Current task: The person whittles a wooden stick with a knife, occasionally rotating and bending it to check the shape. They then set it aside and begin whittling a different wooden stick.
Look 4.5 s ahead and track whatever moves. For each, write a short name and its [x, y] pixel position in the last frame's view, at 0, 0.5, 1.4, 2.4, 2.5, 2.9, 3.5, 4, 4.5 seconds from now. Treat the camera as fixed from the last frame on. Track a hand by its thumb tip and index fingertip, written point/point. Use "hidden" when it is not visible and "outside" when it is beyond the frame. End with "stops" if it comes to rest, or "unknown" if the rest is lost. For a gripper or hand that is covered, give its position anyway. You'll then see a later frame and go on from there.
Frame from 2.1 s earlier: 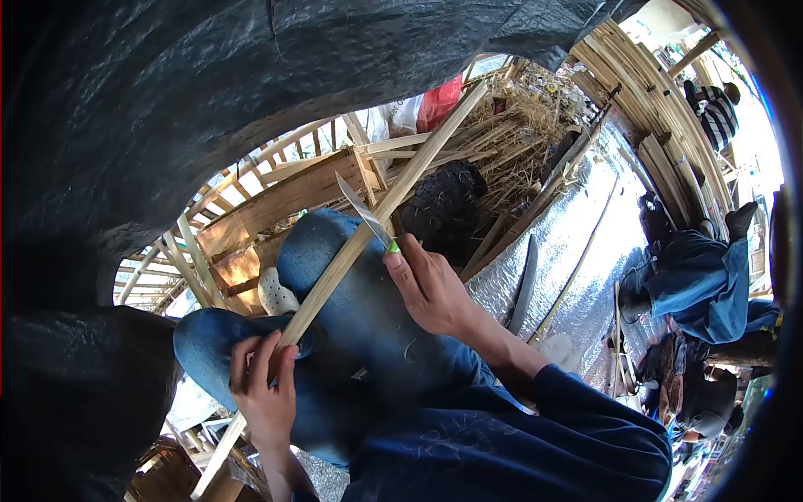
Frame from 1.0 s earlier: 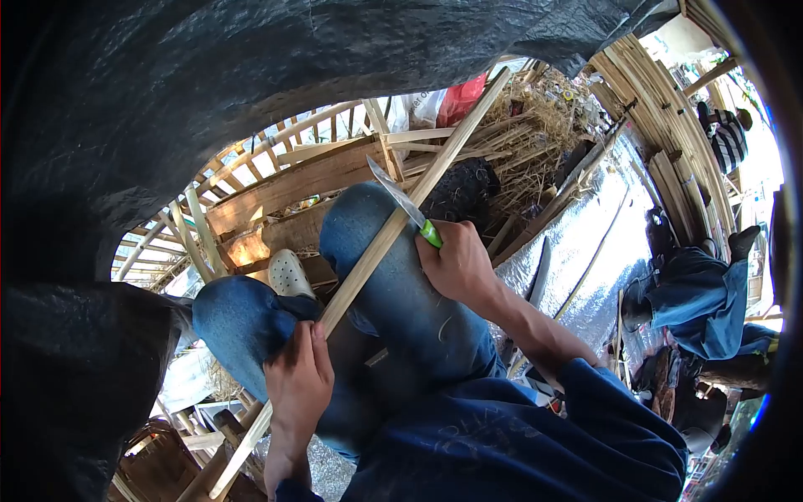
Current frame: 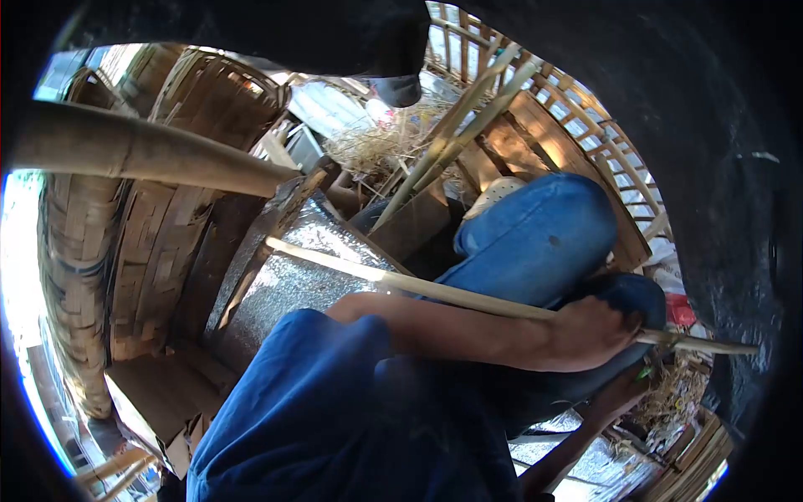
long flat bamboo stick: [527, 312] [629, 290] [620, 302] [580, 329] [583, 331] [626, 297] [527, 332] [615, 290] [568, 343]
green-handled knife: [645, 371] [634, 303] [629, 302] [640, 334] [642, 339] [618, 291] [656, 363] [605, 293] [640, 345]
left hand: [624, 335]/[618, 322] [614, 291]/[596, 295] [605, 302]/[586, 299] [553, 334]/[536, 332] [559, 334]/[541, 332] [614, 305]/[596, 305] [471, 328]/[458, 322] [599, 293]/[598, 278] [527, 347]/[519, 338]
right hand: [643, 359]/[645, 362] [625, 323]/[617, 337] [624, 328]/[620, 338] [641, 361]/[637, 368] [639, 366]/[634, 373] [615, 325]/[619, 336] [643, 382]/[634, 389] [609, 325]/[612, 327] [636, 374]/[634, 377]

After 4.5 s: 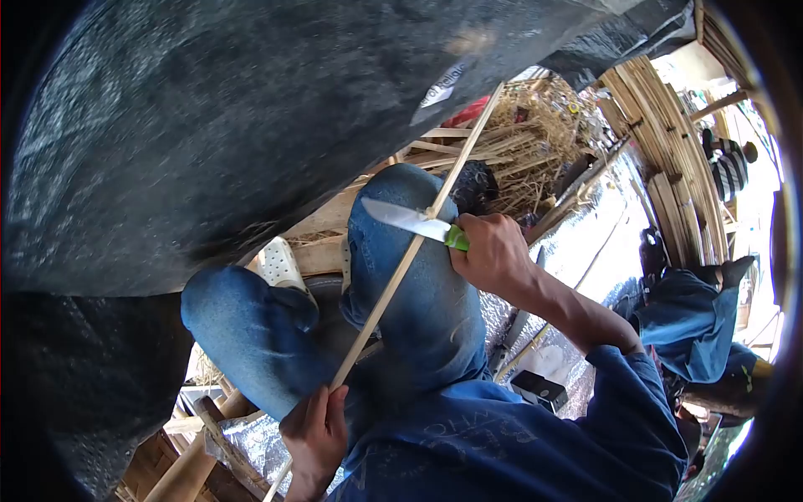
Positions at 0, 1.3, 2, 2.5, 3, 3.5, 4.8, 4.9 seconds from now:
long flat bamboo stick: [365, 335] [348, 298] [357, 320] [378, 359] [369, 287] [370, 356] [357, 337] [353, 315]
green-handled knife: [427, 226] [453, 235] [418, 226] [465, 204] [383, 239] [446, 201] [434, 212] [405, 224]
left hand: [342, 387]/[330, 391] [305, 400]/[303, 406] [330, 388]/[323, 385] [338, 458]/[335, 451] [347, 345]/[344, 360] [317, 443]/[317, 443] [325, 421]/[322, 430] [336, 385]/[333, 393]
right hand: [458, 240]/[463, 240] [441, 229]/[447, 246] [452, 238]/[456, 235] [489, 229]/[493, 235] [419, 253]/[427, 252] [465, 222]/[473, 229] [457, 233]/[466, 241] [437, 242]/[446, 247]

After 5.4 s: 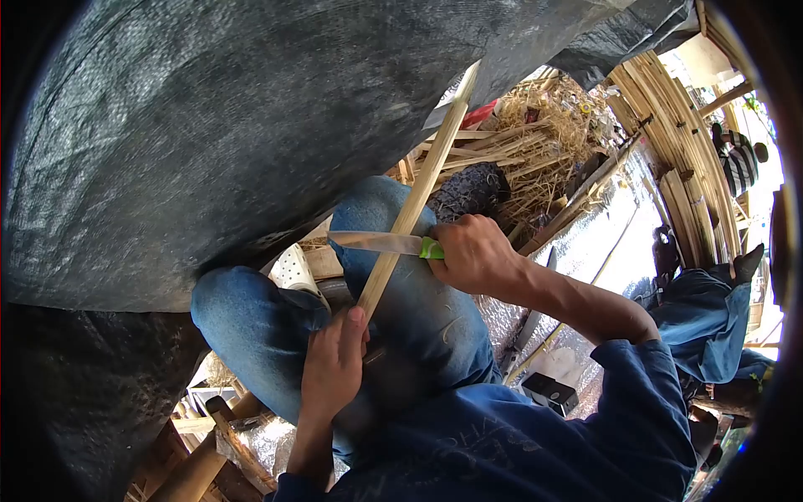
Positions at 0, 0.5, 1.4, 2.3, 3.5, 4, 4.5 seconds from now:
long flat bamboo stick: [374, 289] [381, 348] [377, 312] [395, 322] [365, 319] [369, 354] [376, 382]
green-handled knife: [399, 243] [442, 214] [402, 228] [474, 212] [391, 266] [393, 283] [401, 255]
left hand: [354, 311]/[363, 339] [344, 430]/[348, 447] [350, 382]/[348, 394] [341, 402]/[346, 420] [347, 377]/[357, 398] [360, 424]/[370, 439] [359, 460]/[376, 470]
right hand: [436, 249]/[445, 249] [475, 231]/[480, 233] [436, 243]/[444, 245] [473, 230]/[477, 249] [426, 271]/[427, 264] [431, 273]/[432, 260] [430, 262]/[441, 254]

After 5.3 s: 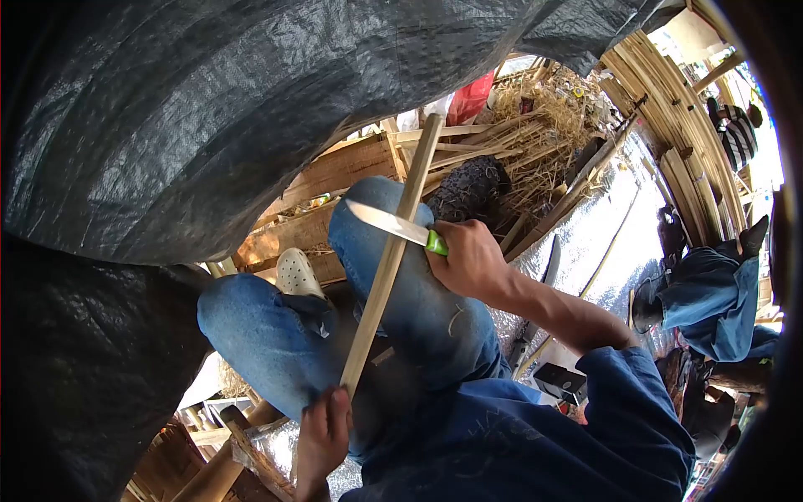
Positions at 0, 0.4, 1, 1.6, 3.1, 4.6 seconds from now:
long flat bamboo stick: [370, 319] [376, 302] [336, 290] [375, 342] [359, 368] [371, 268]
green-handled knife: [408, 230] [393, 228] [369, 255] [413, 210] [458, 185] [493, 100]
left hand: [340, 394]/[342, 399] [345, 374]/[353, 388] [316, 347]/[322, 354] [349, 427]/[355, 429] [339, 470]/[347, 482] [335, 365]/[337, 378]
right hand: [433, 244]/[437, 246] [430, 243]/[426, 236] [406, 262]/[407, 255] [445, 225]/[450, 227] [467, 205]/[478, 219] [496, 109]/[501, 149]

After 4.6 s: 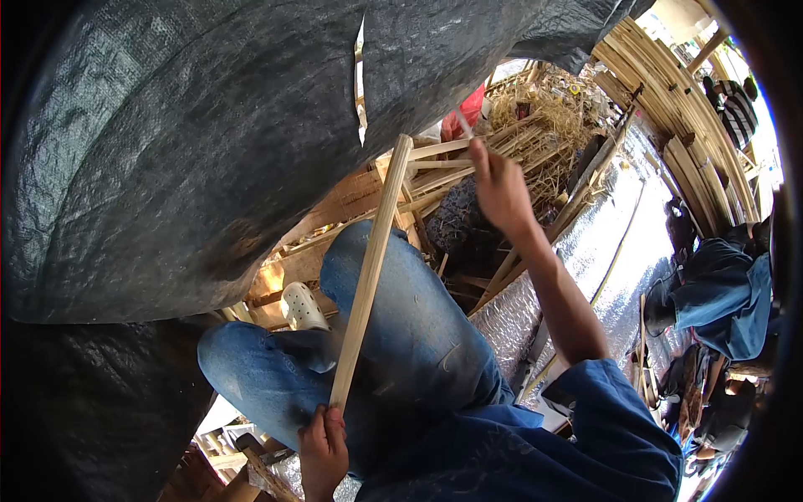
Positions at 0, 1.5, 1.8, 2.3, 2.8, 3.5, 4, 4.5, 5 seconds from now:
long flat bamboo stick: [359, 316] [381, 322] [378, 315] [386, 310] [385, 314] [397, 313] [391, 301] [391, 303] [392, 310]
green-handled knife: [468, 132] [379, 311] [416, 173] [368, 349] [466, 125] [481, 83] [385, 319] [458, 143] [400, 293]
left hand: [329, 410]/[334, 419] [351, 401]/[347, 415] [353, 404]/[349, 420] [359, 401]/[355, 389] [359, 404]/[356, 396] [369, 400]/[358, 383] [365, 394]/[362, 401] [365, 394]/[371, 403] [364, 389]/[375, 399]
right hand: [471, 143]/[483, 183] [398, 327]/[424, 311] [429, 192]/[455, 194] [393, 364]/[420, 343] [477, 144]/[486, 153] [497, 115]/[505, 133] [404, 335]/[434, 320] [467, 160]/[485, 186] [437, 290]/[430, 281]

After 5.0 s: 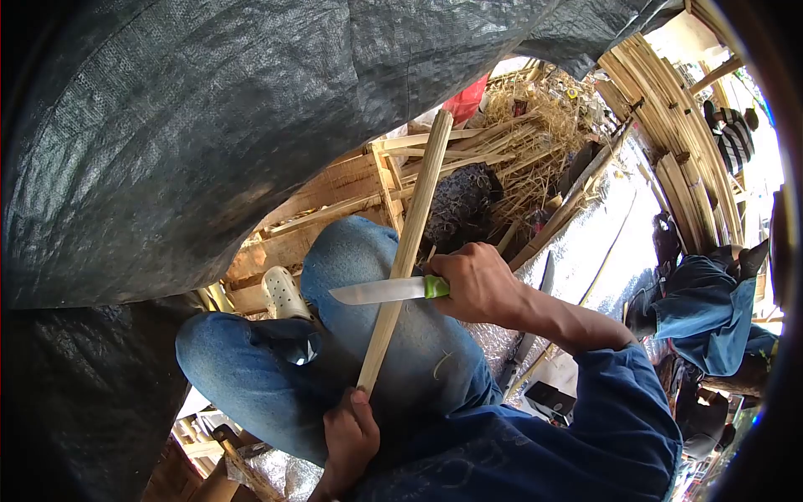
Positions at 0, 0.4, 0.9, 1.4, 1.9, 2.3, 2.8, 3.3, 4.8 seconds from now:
long flat bamboo stick: [390, 306] [395, 298] [391, 315] [398, 297] [393, 310] [392, 294] [406, 293] [406, 302] [403, 294]
green-handled knife: [401, 289] [489, 88] [396, 297] [451, 217] [398, 290] [483, 112] [397, 317] [463, 97] [408, 254]
left hand: [358, 391]/[369, 400] [362, 392]/[370, 395] [361, 390]/[369, 398] [362, 390]/[371, 394] [360, 391]/[367, 397] [361, 390]/[366, 393] [363, 388]/[370, 391] [373, 395]/[375, 394] [374, 386]/[375, 393]
right hand: [442, 289]/[435, 278] [493, 102]/[500, 123] [429, 286]/[427, 277] [465, 229]/[460, 209] [430, 277]/[435, 271] [490, 132]/[507, 156] [431, 311]/[436, 303] [483, 124]/[496, 137] [443, 261]/[458, 278]

